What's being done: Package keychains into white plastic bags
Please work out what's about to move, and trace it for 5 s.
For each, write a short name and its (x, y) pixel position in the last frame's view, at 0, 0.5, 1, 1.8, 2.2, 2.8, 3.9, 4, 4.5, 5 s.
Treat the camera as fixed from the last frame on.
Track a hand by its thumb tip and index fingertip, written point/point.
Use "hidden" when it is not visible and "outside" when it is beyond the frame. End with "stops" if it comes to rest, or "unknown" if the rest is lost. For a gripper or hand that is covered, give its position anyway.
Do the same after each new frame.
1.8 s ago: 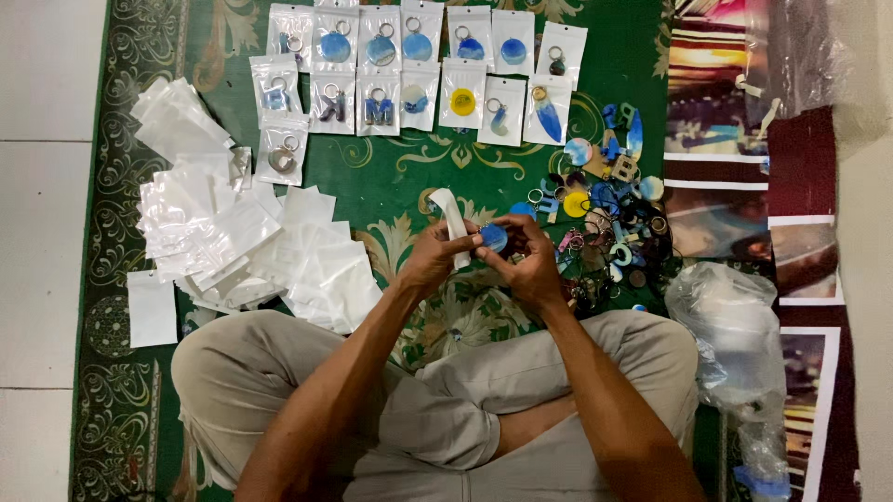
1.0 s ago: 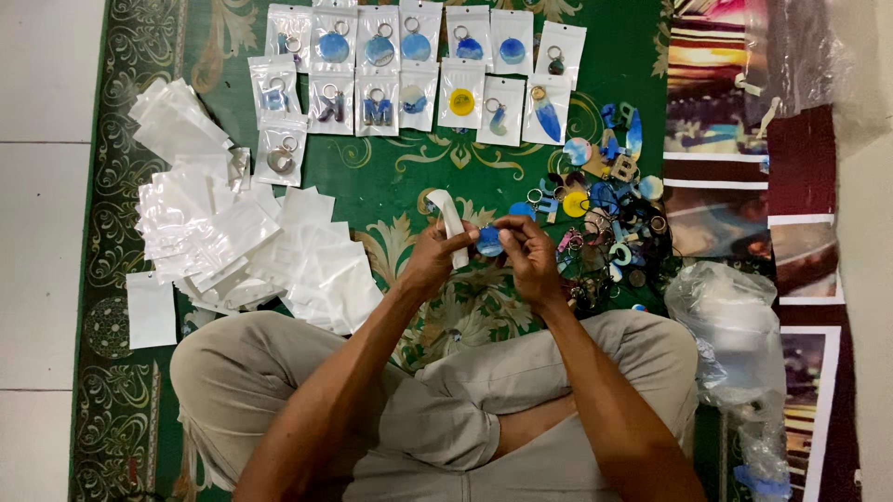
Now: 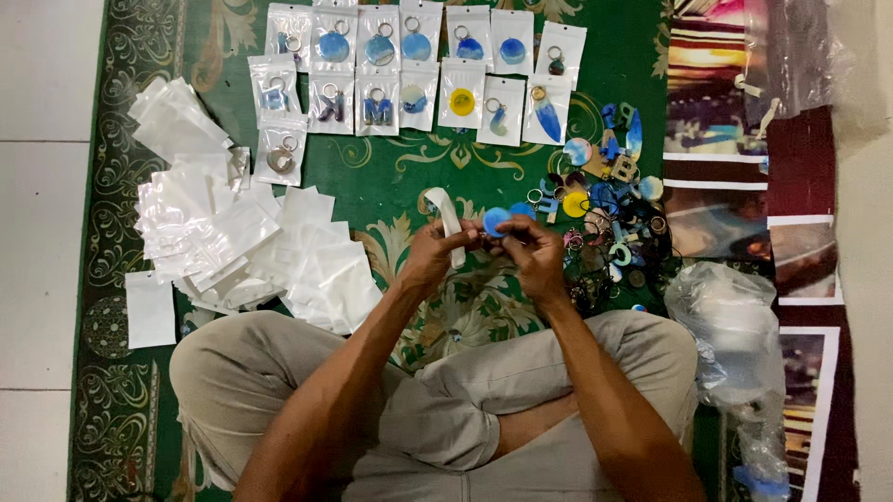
round blue keychain: (497, 222) (490, 234) (484, 232) (488, 228) (484, 229) (480, 232) (477, 240) (477, 242) (478, 251) (483, 266)
white plastic zip bag: (448, 222) (447, 221) (445, 219) (452, 221) (455, 220) (450, 220) (448, 220) (448, 219) (453, 218) (469, 227)
left hand: (480, 233)/(474, 228) (478, 230)/(473, 225) (474, 233)/(467, 223) (476, 234)/(474, 224) (480, 232)/(475, 222) (471, 230)/(473, 226) (478, 235)/(472, 225) (479, 233)/(473, 226) (480, 231)/(479, 230) (489, 249)/(475, 256)
right hand: (500, 235)/(497, 232) (497, 235)/(498, 223) (493, 241)/(489, 222) (489, 240)/(496, 220) (488, 238)/(490, 228) (493, 237)/(488, 230) (487, 243)/(485, 229) (487, 243)/(486, 231) (489, 239)/(480, 228) (486, 237)/(481, 240)

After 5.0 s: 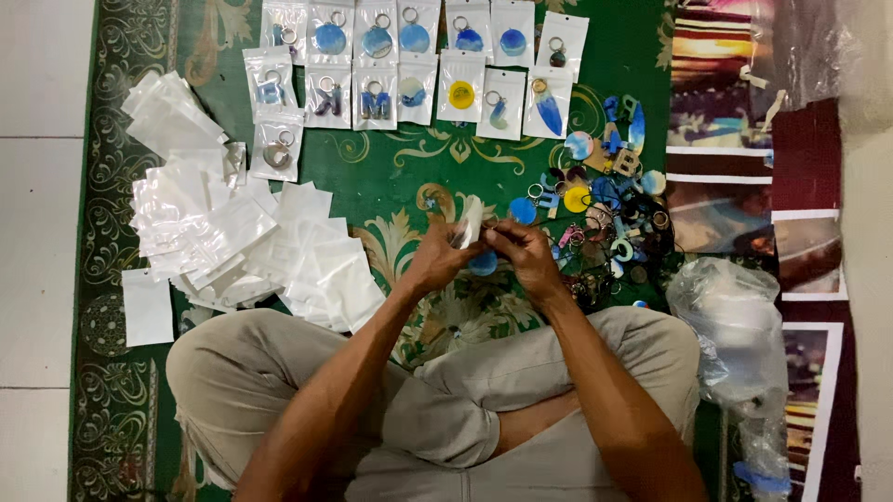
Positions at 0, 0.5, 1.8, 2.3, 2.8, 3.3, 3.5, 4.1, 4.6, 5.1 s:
round blue keychain: (483, 261) (482, 257) (468, 240) (467, 240) (463, 233) (459, 225) (464, 223) (470, 218) (465, 223) (450, 212)
white plastic zip bag: (469, 222) (464, 224) (436, 216) (448, 215) (459, 224) (454, 222) (464, 225) (471, 223) (475, 234) (467, 218)
left hand: (489, 244)/(474, 251) (496, 240)/(493, 241) (445, 209)/(464, 221) (476, 226)/(479, 214) (500, 224)/(497, 231) (466, 208)/(489, 207) (493, 216)/(501, 218) (501, 224)/(499, 219) (479, 226)/(470, 238) (465, 208)/(462, 218)
right hand: (486, 231)/(480, 235) (505, 229)/(495, 216) (474, 236)/(473, 227) (476, 238)/(466, 239) (470, 237)/(458, 245) (473, 237)/(480, 239) (471, 240)/(475, 257) (480, 230)/(479, 246) (472, 234)/(496, 252) (516, 221)/(510, 224)

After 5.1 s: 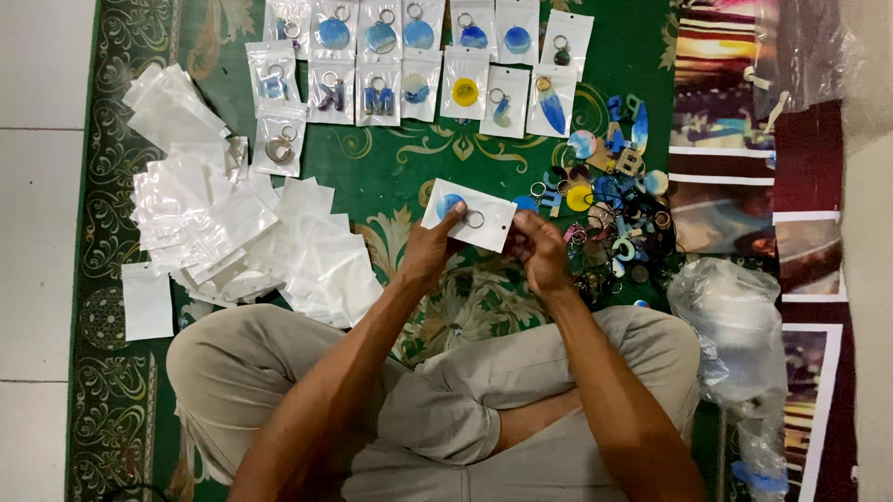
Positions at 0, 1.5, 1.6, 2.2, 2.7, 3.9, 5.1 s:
round blue keychain: (452, 209) (481, 272) (479, 267) (481, 267) (485, 268) (481, 266) (331, 161)
white plastic zip bag: (469, 216) (484, 258) (482, 251) (482, 251) (486, 251) (484, 249) (341, 155)
left hand: (467, 206)/(464, 216) (485, 229)/(473, 244) (474, 223)/(463, 239) (492, 227)/(485, 237) (477, 222)/(475, 244) (482, 217)/(463, 246) (308, 221)/(289, 183)
right hand: (518, 219)/(512, 222) (492, 226)/(493, 239) (493, 223)/(494, 236) (496, 223)/(503, 239) (492, 226)/(506, 240) (492, 222)/(502, 240) (346, 147)/(351, 153)

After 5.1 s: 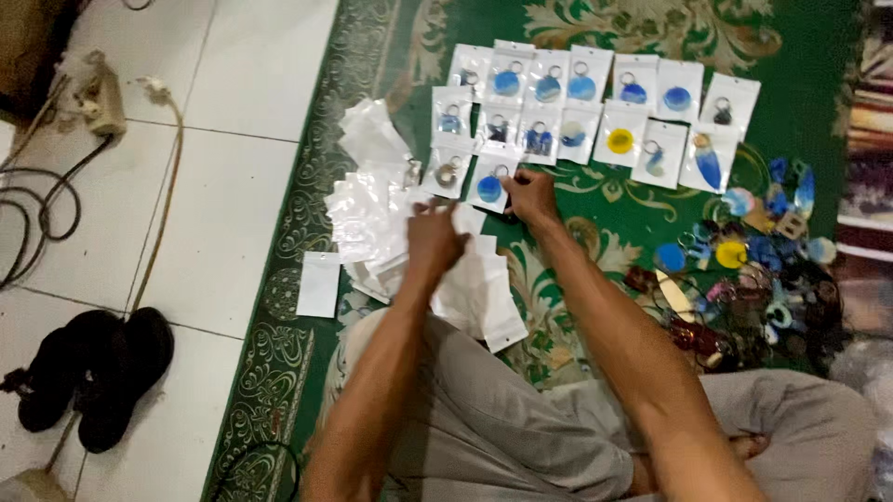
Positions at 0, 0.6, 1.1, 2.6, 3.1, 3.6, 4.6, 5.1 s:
white plastic zip bag: hidden hidden hidden (519, 270) (606, 281) (646, 262) (603, 293) (597, 275)
white plastic zip bag: hidden hidden hidden hidden (594, 320) (506, 306) stops
left hand: (467, 237)/(456, 202) (469, 246)/(460, 242) (471, 244)/(459, 242) (508, 259)/(508, 245) (612, 272)/(591, 279) (515, 279)/(487, 239) (612, 328)/(617, 272) (627, 294)/(595, 246)
right hand: (504, 178)/(506, 183) (473, 178)/(479, 161) (444, 191)/(436, 169) (625, 291)/(623, 286) (638, 288)/(629, 278) (663, 267)/(660, 271) (610, 297)/(616, 308) (639, 292)/(657, 266)

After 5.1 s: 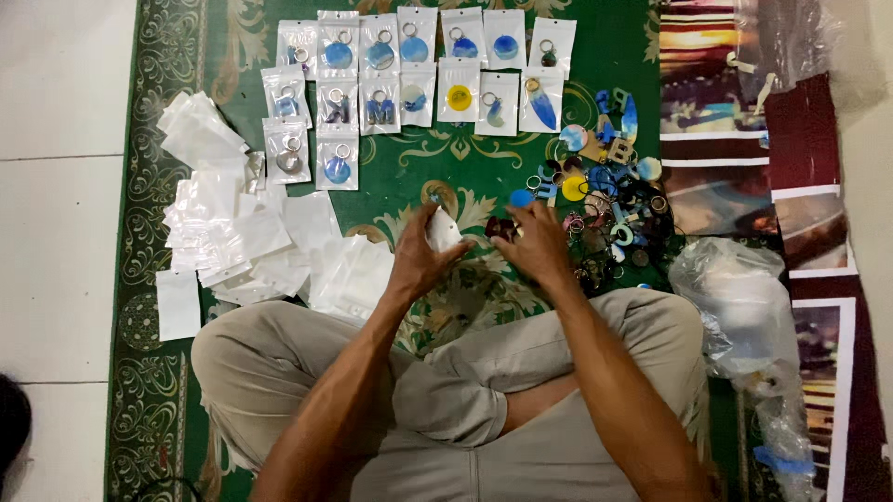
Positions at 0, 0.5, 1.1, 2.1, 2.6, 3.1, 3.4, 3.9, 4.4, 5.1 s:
white plastic zip bag: (442, 231) (433, 261) (433, 260) (435, 258) (435, 237) (446, 240) (436, 258) (438, 267) stops
dark red keychain: (500, 229) (477, 222) (457, 228) (454, 227) (460, 237) (466, 237) (463, 226) (459, 232) stops
left hand: (470, 244)/(438, 203) (460, 231)/(450, 225) (450, 227)/(447, 213) (463, 236)/(453, 215) (463, 246)/(455, 216) (474, 240)/(467, 218) (456, 233)/(454, 212) (467, 241)/(459, 225) stops
right hand: (496, 240)/(508, 212) (470, 234)/(490, 218) (473, 233)/(472, 227) (466, 246)/(470, 235) (470, 234)/(466, 232) (464, 235)/(465, 233) (464, 240)/(466, 226) (458, 247)/(460, 226) (466, 241)/(465, 217) (457, 246)/(459, 217)

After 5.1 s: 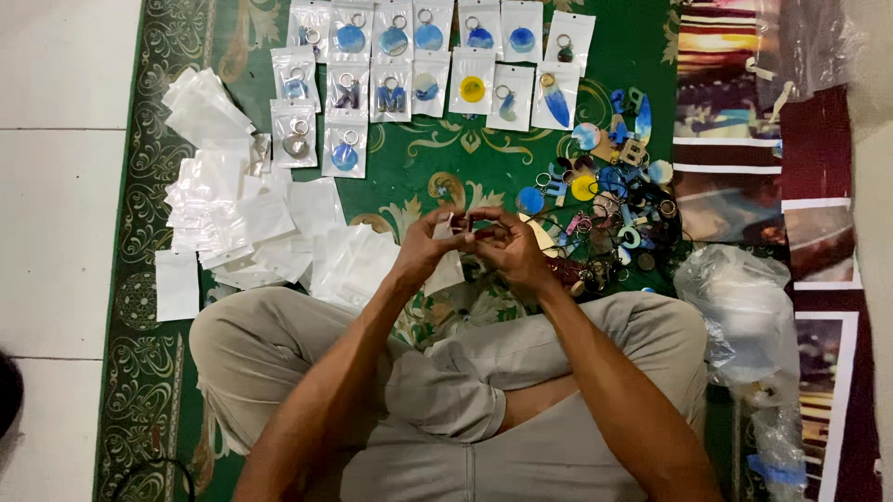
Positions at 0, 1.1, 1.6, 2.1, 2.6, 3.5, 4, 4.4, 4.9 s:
white plastic zip bag: (445, 261) (442, 261) (444, 262) (450, 233) (429, 239) (427, 246) (429, 247) (431, 245) (436, 240)
dark red keychain: (462, 223) (472, 231) (470, 227) (482, 219) (477, 230) (469, 232) (471, 238) (466, 240) hidden
left hand: (473, 239)/(463, 213) (459, 223)/(459, 215) (471, 235)/(464, 216) (459, 248)/(452, 186) (454, 244)/(464, 194) (472, 241)/(465, 195) (467, 252)/(473, 205) (483, 264)/(464, 203) (461, 253)/(456, 201)
right hand: (466, 240)/(468, 212) (485, 226)/(479, 215) (487, 224)/(486, 213) (492, 219)/(492, 204) (480, 229)/(483, 216) (471, 234)/(481, 242) (475, 236)/(480, 231) (464, 239)/(474, 238) (457, 244)/(461, 247)

